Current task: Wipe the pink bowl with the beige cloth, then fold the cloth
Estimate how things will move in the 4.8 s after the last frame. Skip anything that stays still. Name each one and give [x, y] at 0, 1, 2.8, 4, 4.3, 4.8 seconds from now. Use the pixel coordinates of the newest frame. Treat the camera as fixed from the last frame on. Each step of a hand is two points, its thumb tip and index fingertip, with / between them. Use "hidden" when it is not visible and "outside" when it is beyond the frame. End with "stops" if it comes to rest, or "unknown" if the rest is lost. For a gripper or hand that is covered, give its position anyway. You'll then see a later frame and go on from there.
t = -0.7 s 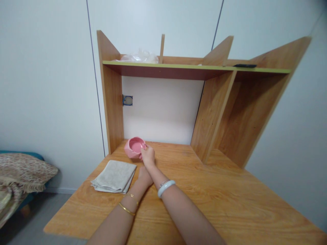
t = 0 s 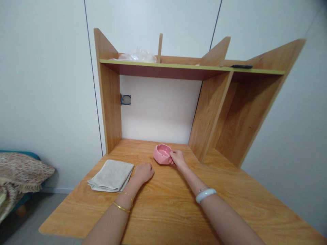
pink bowl: [162, 154] [158, 159] stops
beige cloth: [112, 176] [112, 176] [133, 157] [185, 170] [183, 171] [190, 162]
right hand: [170, 154]/[168, 156] [166, 158]/[164, 160] [145, 151]/[143, 149] [188, 163]/[188, 163] [180, 165]/[182, 167] [202, 142]/[200, 145]

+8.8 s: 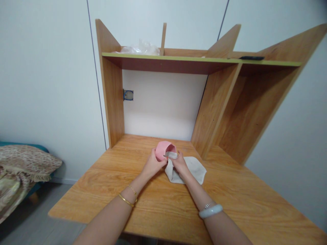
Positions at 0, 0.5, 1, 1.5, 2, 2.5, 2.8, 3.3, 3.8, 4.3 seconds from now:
left hand: [167, 159]/[161, 150] [166, 160]/[162, 152] [164, 153]/[162, 150] [170, 159]/[164, 151] [168, 160]/[161, 155] [167, 159]/[158, 153] [168, 160]/[160, 154] [165, 155]/[158, 146] [170, 159]/[163, 149] [167, 159]/[159, 150]
right hand: [166, 157]/[175, 149] [171, 156]/[180, 145] [174, 155]/[181, 146] [171, 155]/[180, 147] [170, 155]/[182, 146] [170, 156]/[181, 145] [172, 156]/[183, 144] [171, 155]/[178, 145] unknown

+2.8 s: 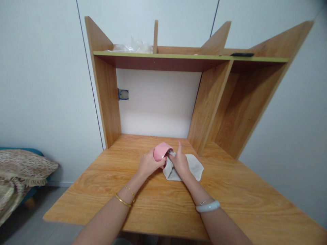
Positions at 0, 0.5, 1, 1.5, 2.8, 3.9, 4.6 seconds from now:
left hand: [165, 158]/[157, 152] [161, 153]/[154, 144] [167, 157]/[160, 148] [163, 157]/[155, 149] [164, 158]/[156, 147] [167, 159]/[160, 148] [164, 157]/[156, 151]

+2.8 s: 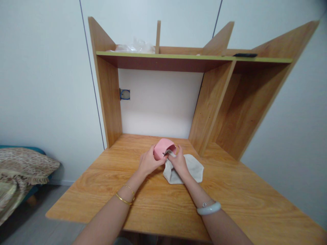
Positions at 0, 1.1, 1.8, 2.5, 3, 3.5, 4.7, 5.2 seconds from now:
right hand: [167, 154]/[177, 145] [173, 150]/[180, 142] [167, 156]/[175, 145] [173, 152]/[178, 143] [166, 153]/[174, 145] [167, 155]/[175, 145] [169, 152]/[173, 145] [167, 154]/[176, 145]

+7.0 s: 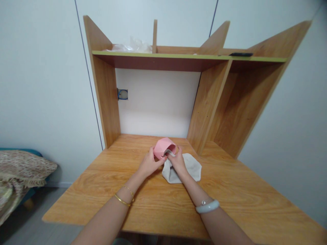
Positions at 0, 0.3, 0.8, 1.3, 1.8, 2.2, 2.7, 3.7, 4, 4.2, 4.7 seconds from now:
pink bowl: [164, 148] [164, 149] [162, 152] [165, 147] [164, 146] [163, 150] [160, 155] [164, 147] [163, 148] [162, 149] [161, 151]

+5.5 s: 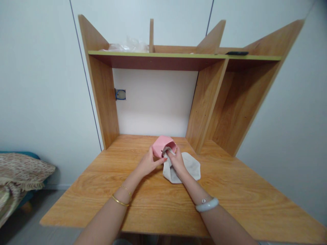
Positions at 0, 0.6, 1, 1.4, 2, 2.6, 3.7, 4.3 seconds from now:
pink bowl: [163, 146] [160, 151] [159, 152] [159, 150] [165, 144] [160, 151] [161, 152] [164, 146]
left hand: [166, 159]/[158, 148] [161, 157]/[153, 149] [159, 155]/[153, 150] [159, 153]/[154, 144] [165, 159]/[159, 147] [160, 157]/[153, 148] [159, 153]/[152, 142] [166, 161]/[157, 143]

